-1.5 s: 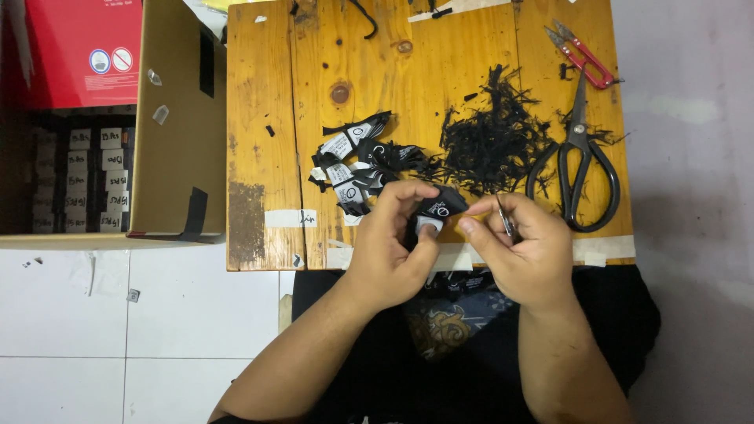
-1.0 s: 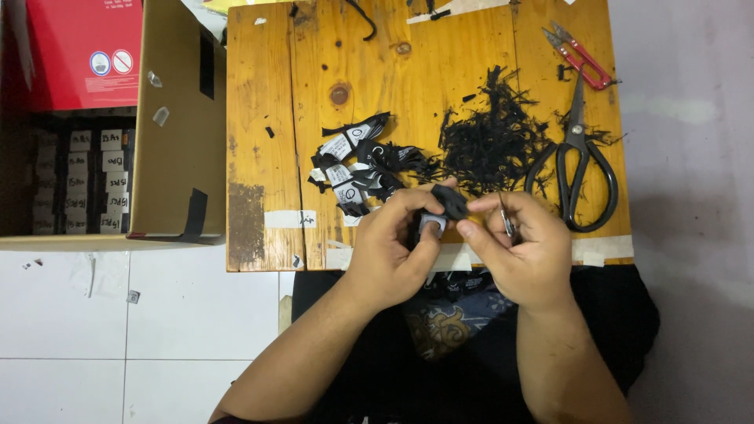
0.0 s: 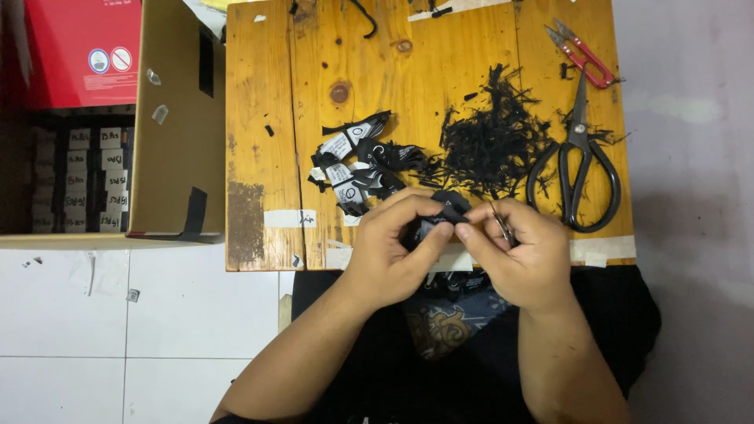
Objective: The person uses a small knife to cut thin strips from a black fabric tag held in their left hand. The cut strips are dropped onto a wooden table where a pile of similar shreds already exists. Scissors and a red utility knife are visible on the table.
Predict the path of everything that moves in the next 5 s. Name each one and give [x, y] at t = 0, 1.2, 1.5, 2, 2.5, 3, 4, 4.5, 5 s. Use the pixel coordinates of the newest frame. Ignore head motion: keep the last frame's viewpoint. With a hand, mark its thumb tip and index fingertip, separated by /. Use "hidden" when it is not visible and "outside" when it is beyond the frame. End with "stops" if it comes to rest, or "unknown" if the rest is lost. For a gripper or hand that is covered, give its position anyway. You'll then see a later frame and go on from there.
black fabric tag with white label: [437, 212] [416, 203] [417, 203] [415, 203] [415, 202] [418, 204] stops
small dark metal thread snips: [503, 224] [475, 225] stops
left hand: [445, 223]/[445, 220] [430, 209]/[438, 215] [433, 210]/[440, 213] [430, 210]/[437, 212] [428, 207]/[436, 212] [431, 211]/[439, 216] [437, 211]/[445, 217] [433, 210]/[444, 218] [439, 214]/[447, 219]
right hand: [463, 226]/[468, 216] [460, 217]/[453, 213] [461, 217]/[454, 213] [460, 216]/[447, 215] [462, 220]/[451, 213] [465, 224]/[455, 220] stops

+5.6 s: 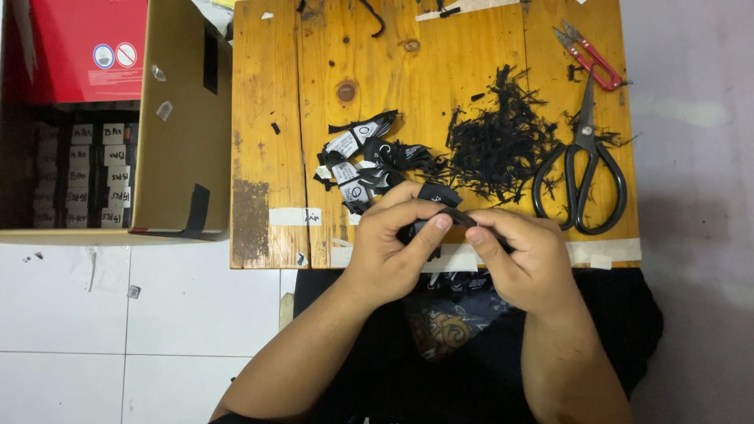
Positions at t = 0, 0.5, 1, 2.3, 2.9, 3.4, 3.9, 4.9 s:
black fabric tag with white label: [434, 205] [435, 206] [436, 206] [448, 214] [449, 213] [446, 214] [430, 204] [447, 213]
small dark metal thread snips: [482, 228] [482, 229] [482, 228] [512, 214] [515, 221] [514, 230] [504, 218] [521, 218]
left hand: [446, 211]/[457, 217] [450, 216]/[458, 221] [449, 214]/[459, 220] [463, 246]/[464, 248] [442, 243]/[464, 245] [455, 224]/[461, 216] [438, 210]/[447, 218] [453, 218]/[451, 193]
right hand: [470, 227]/[463, 222] [470, 226]/[462, 225] [472, 225]/[459, 226] [479, 211]/[479, 204] [473, 220]/[479, 212] [470, 227]/[476, 220] [494, 217]/[485, 196] [480, 219]/[487, 214]

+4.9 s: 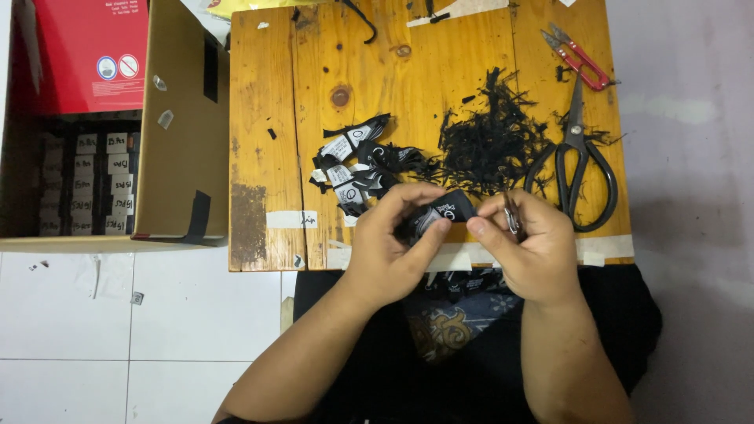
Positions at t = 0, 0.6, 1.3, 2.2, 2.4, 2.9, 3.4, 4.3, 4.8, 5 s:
black fabric tag with white label: [438, 213] [442, 214] [439, 211] [418, 204] stops
small dark metal thread snips: [511, 217] [510, 218] [502, 227] [476, 218] [476, 220] stops
left hand: [443, 217]/[441, 193] [445, 220]/[445, 209] [443, 221]/[443, 221] [429, 205]/[436, 208] [431, 205]/[435, 211] stops
right hand: [472, 219]/[479, 214] [474, 220]/[472, 214] [461, 231]/[464, 221] [476, 222]/[465, 203] [470, 226]/[463, 209] [467, 227]/[462, 213] [465, 228]/[461, 217] stops

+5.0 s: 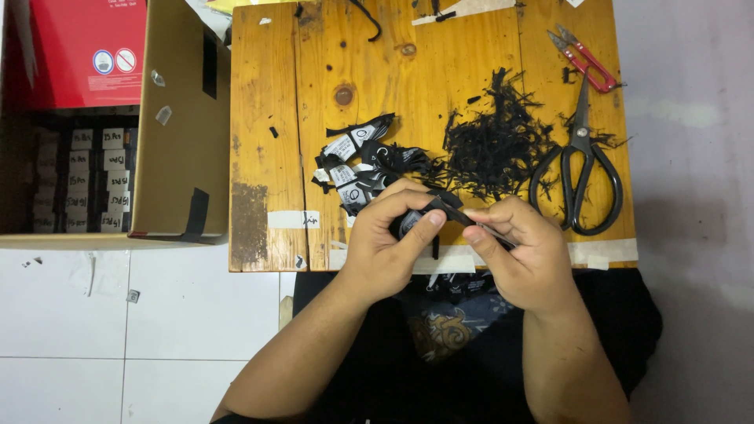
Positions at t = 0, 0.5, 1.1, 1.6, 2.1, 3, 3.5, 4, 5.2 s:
left hand: [439, 211]/[447, 217] [436, 211]/[444, 216] [445, 215]/[449, 218] [436, 213]/[446, 216] [431, 205]/[441, 214] [440, 210]/[453, 210] [423, 201]/[442, 202] [434, 209]/[450, 209] [442, 213]/[455, 213]

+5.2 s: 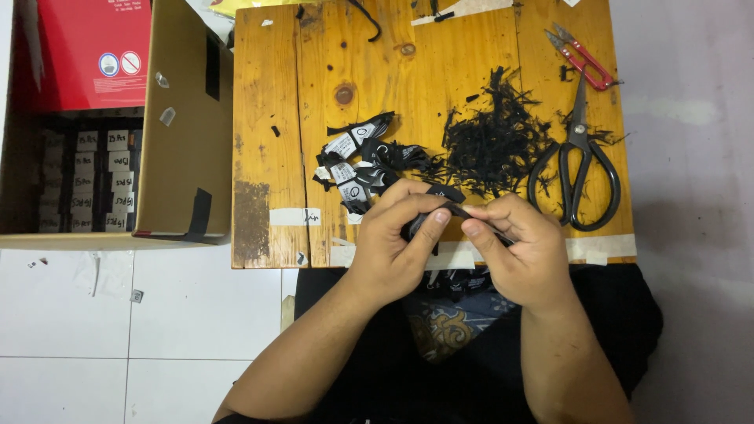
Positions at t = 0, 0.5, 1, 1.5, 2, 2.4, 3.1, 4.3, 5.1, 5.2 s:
small dark metal thread snips: [482, 224] [481, 222] [482, 224] [482, 224] [485, 224] [507, 213] [511, 220] [498, 228] [503, 227] [504, 227]
left hand: [440, 206]/[453, 207] [438, 205]/[451, 205] [440, 206]/[453, 207] [441, 208]/[454, 208] [440, 206]/[453, 209] [436, 213]/[448, 214] [441, 229]/[452, 226] [445, 220]/[452, 204] [453, 224]/[462, 218] [457, 222]/[462, 222]
right hand: [466, 221]/[465, 217] [468, 223]/[462, 214] [466, 223]/[463, 219] [463, 221]/[463, 216] [467, 219]/[466, 210] [487, 211]/[484, 191] [471, 217]/[478, 211] [461, 225]/[464, 215] [467, 221]/[467, 214] [470, 221]/[467, 211]

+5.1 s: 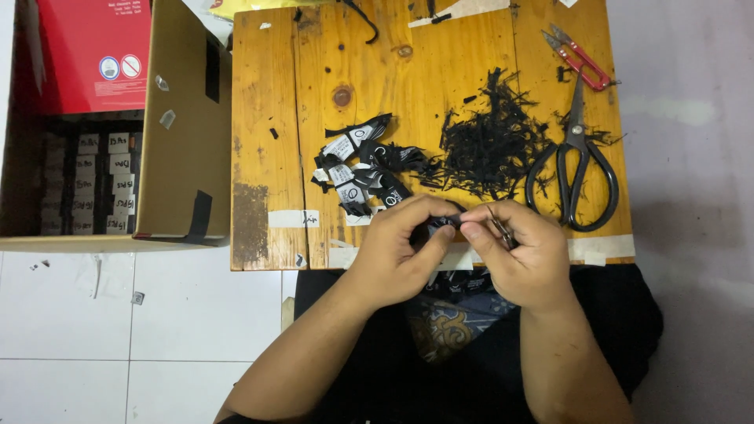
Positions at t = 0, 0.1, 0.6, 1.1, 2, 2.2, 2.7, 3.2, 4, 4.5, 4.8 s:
black fabric tag with white label: [437, 221] [437, 222] [428, 212] [420, 210] [416, 211] [416, 211] [416, 212] [414, 210] [422, 212] stops
small dark metal thread snips: [501, 228] [502, 229] [483, 217] [476, 218] [478, 226] stops
left hand: [451, 226]/[459, 220] [454, 224]/[460, 224] [441, 207]/[449, 209] [433, 207]/[443, 210] [438, 207]/[440, 219] [438, 207]/[440, 219] [438, 207]/[440, 219] [431, 208]/[438, 216] [431, 206]/[443, 223] [433, 207]/[447, 219] [431, 206]/[448, 218]
right hand: [465, 223]/[465, 215] [468, 222]/[465, 213] [490, 219]/[468, 205] [480, 223]/[457, 211] [462, 224]/[453, 220] [466, 225]/[452, 219] [469, 224]/[455, 218] [464, 225]/[453, 222] [468, 213]/[450, 218] [458, 223]/[454, 231] [458, 224]/[457, 235]

